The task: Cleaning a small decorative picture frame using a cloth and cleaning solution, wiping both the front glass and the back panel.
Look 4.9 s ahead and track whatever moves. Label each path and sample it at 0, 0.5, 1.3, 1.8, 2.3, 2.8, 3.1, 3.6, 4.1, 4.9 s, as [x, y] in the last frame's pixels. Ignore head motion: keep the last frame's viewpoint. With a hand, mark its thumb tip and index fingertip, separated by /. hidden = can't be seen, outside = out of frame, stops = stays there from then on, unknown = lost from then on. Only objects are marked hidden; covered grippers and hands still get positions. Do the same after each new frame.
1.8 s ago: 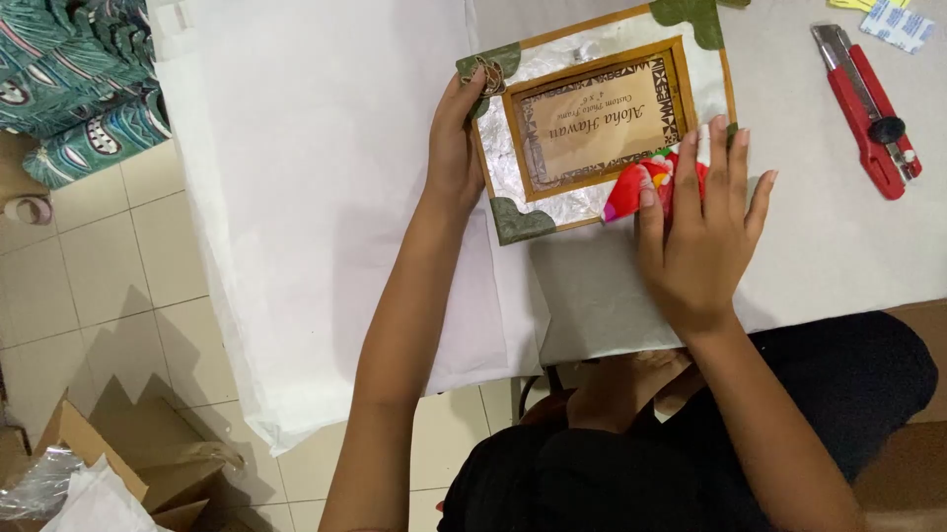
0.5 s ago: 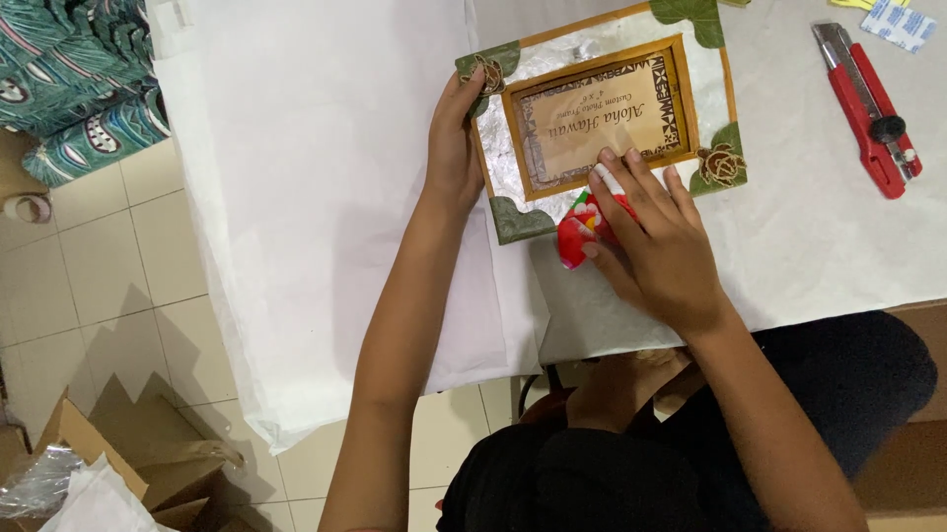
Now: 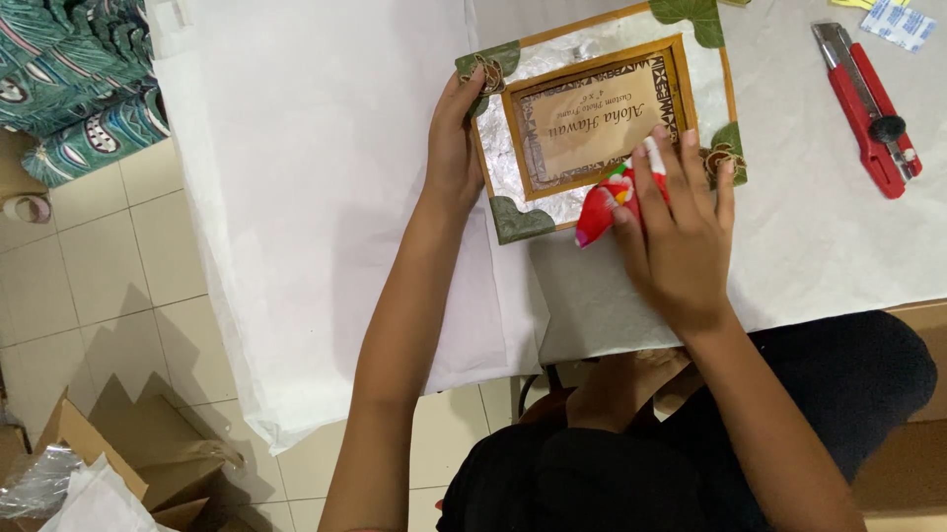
red floral cloth: [624, 192] [642, 182] [605, 206] [633, 188] [651, 179] [609, 200] [605, 202] [628, 187] [643, 177] [623, 189]
left hand: [482, 70]/[496, 64] [481, 69]/[494, 63] [482, 71]/[497, 62] [481, 70]/[497, 64] [481, 70]/[495, 64] [481, 70]/[496, 64] [483, 71]/[497, 65] [481, 70]/[497, 63] [481, 69]/[497, 67] [462, 65]/[495, 57]
right hand: [617, 204]/[636, 149] [634, 194]/[667, 136] [593, 224]/[606, 164] [623, 197]/[655, 141] [629, 198]/[659, 138] [585, 231]/[581, 178] [583, 238]/[572, 198] [605, 211]/[611, 160] [615, 206]/[633, 149] [599, 214]/[608, 159]

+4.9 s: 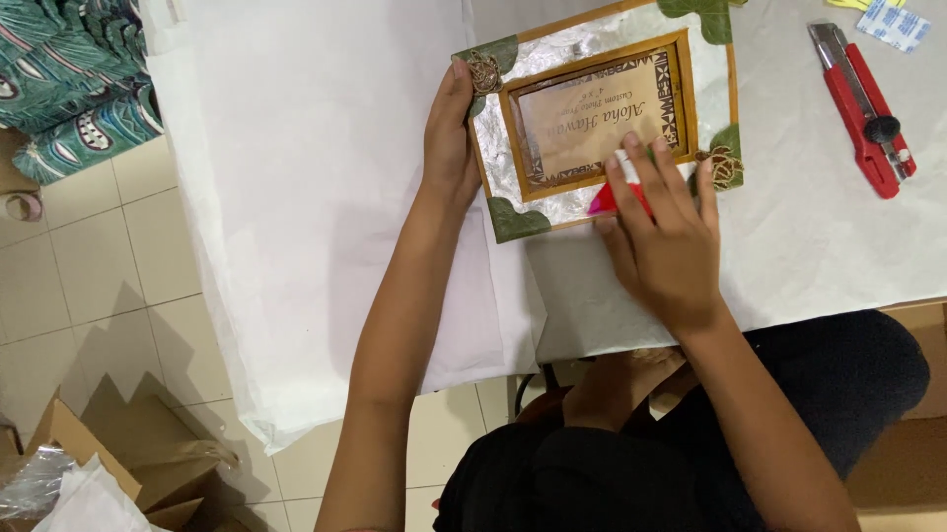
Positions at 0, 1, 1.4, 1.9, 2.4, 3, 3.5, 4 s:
decorative picture frame with green corners: [598, 115] [605, 133] stops
red floral cloth: [623, 189] [628, 179] [637, 171] [600, 198] [615, 186] [630, 176] [597, 198] [619, 183]
right hand: [598, 214]/[607, 159] [608, 201]/[617, 149] [612, 194]/[628, 143] [565, 233]/[566, 180] [588, 212]/[584, 172] [595, 204]/[605, 154] [570, 236]/[568, 189] [592, 209]/[593, 168]

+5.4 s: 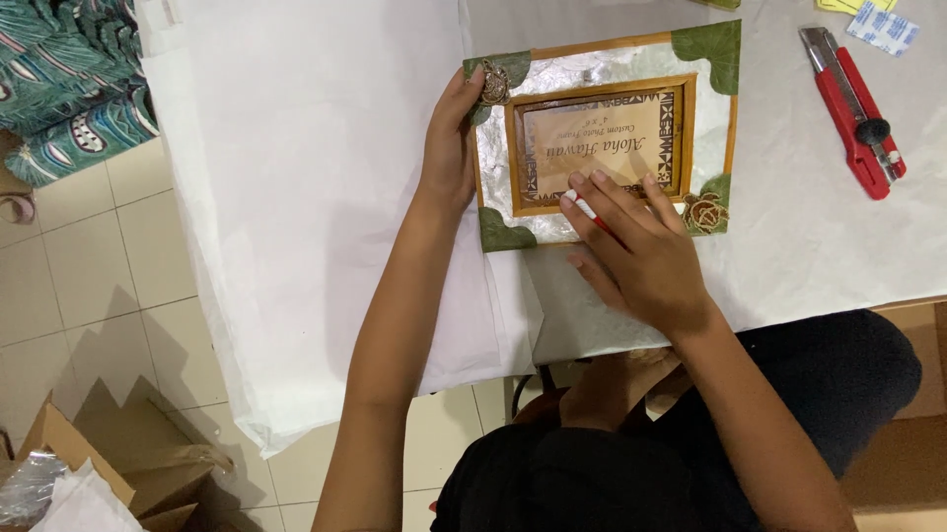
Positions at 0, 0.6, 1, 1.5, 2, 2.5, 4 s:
red floral cloth: [592, 216] [636, 181] [612, 202] [602, 206] [649, 172] [610, 199] [603, 201]
right hand: [569, 247]/[562, 205] [606, 207]/[612, 164] [582, 230]/[582, 185] [579, 231]/[572, 193] [622, 200]/[628, 156] [580, 232]/[583, 187] [577, 236]/[578, 190]

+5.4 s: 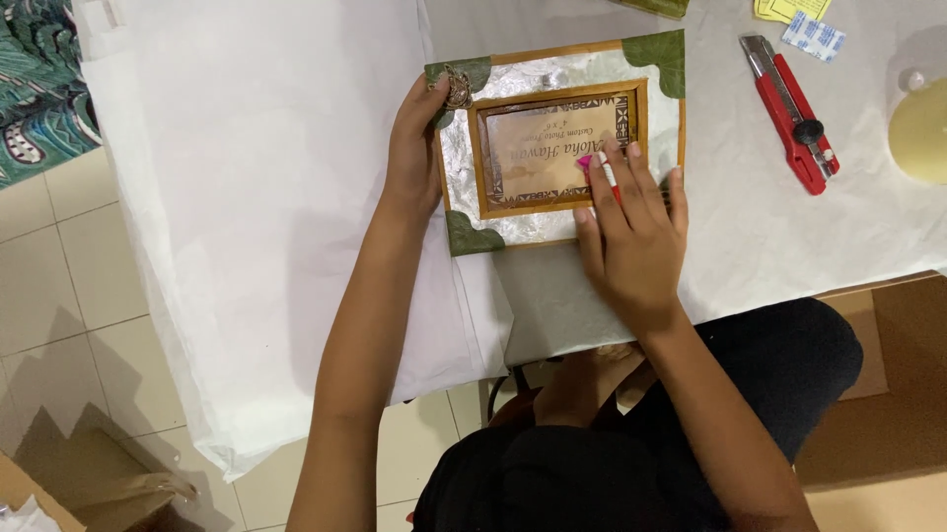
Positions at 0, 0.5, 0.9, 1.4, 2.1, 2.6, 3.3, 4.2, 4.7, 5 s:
red floral cloth: [605, 174] [570, 200] [554, 213] [593, 177] [576, 194] [554, 214] [641, 177] [640, 83] [640, 145] [642, 107]
right hand: [581, 205]/[588, 160] [544, 242]/[538, 202] [533, 275]/[522, 233] [573, 212]/[577, 167] [551, 231]/[553, 186] [537, 262]/[525, 228] [665, 200]/[682, 145] [616, 98]/[670, 31] [618, 168]/[667, 103] [619, 124]/[672, 63]

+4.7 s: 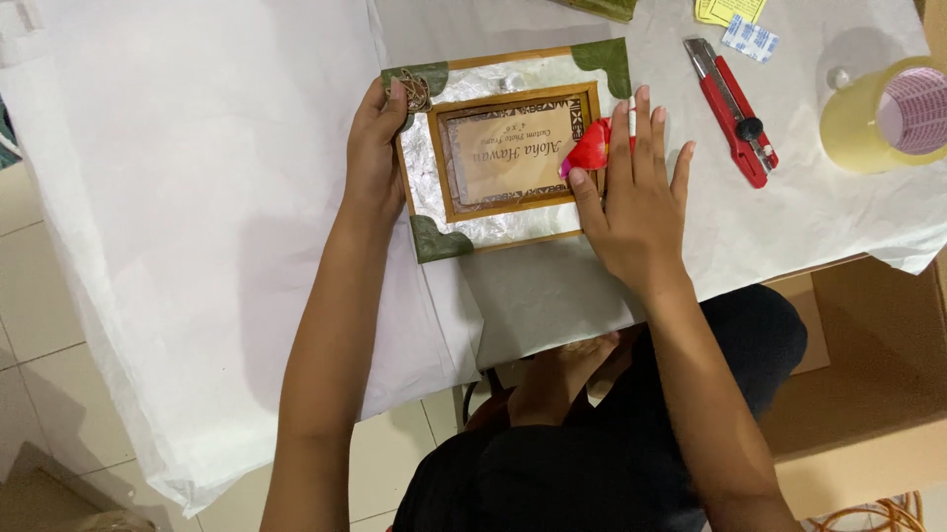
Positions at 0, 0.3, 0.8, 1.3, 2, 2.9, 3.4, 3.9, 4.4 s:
red floral cloth: [598, 145] [597, 108] [544, 78] [485, 89] [534, 79] [403, 121] [423, 165] [416, 140] [429, 183]
left hand: [402, 82]/[417, 83] [402, 79]/[421, 78] [405, 81]/[419, 85] [404, 82]/[421, 82] [402, 77]/[422, 84] [380, 69]/[420, 72] stops
right hand: [577, 168]/[621, 103] [577, 125]/[623, 65] [507, 90]/[553, 31] [459, 107]/[486, 37] [506, 88]/[548, 31] [388, 144]/[392, 75] [399, 211]/[403, 162] [391, 191]/[395, 129] [400, 232]/[404, 179]

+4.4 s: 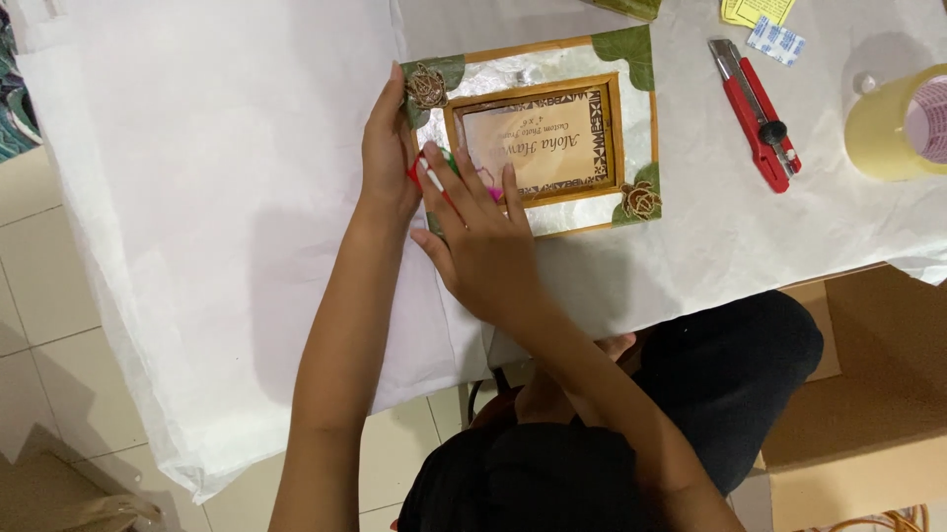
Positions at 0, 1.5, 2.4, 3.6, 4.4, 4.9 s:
red floral cloth: [444, 179] [437, 155] [442, 178] [448, 207] [452, 219] [485, 215]
left hand: [398, 63]/[444, 64] [405, 71]/[427, 80] [404, 72]/[425, 81] [404, 71]/[429, 79] stops
right hand: [414, 227]/[419, 174] [409, 197]/[416, 144] [416, 224]/[421, 171] [432, 259]/[432, 207] [436, 277]/[434, 228] [473, 273]/[480, 219]

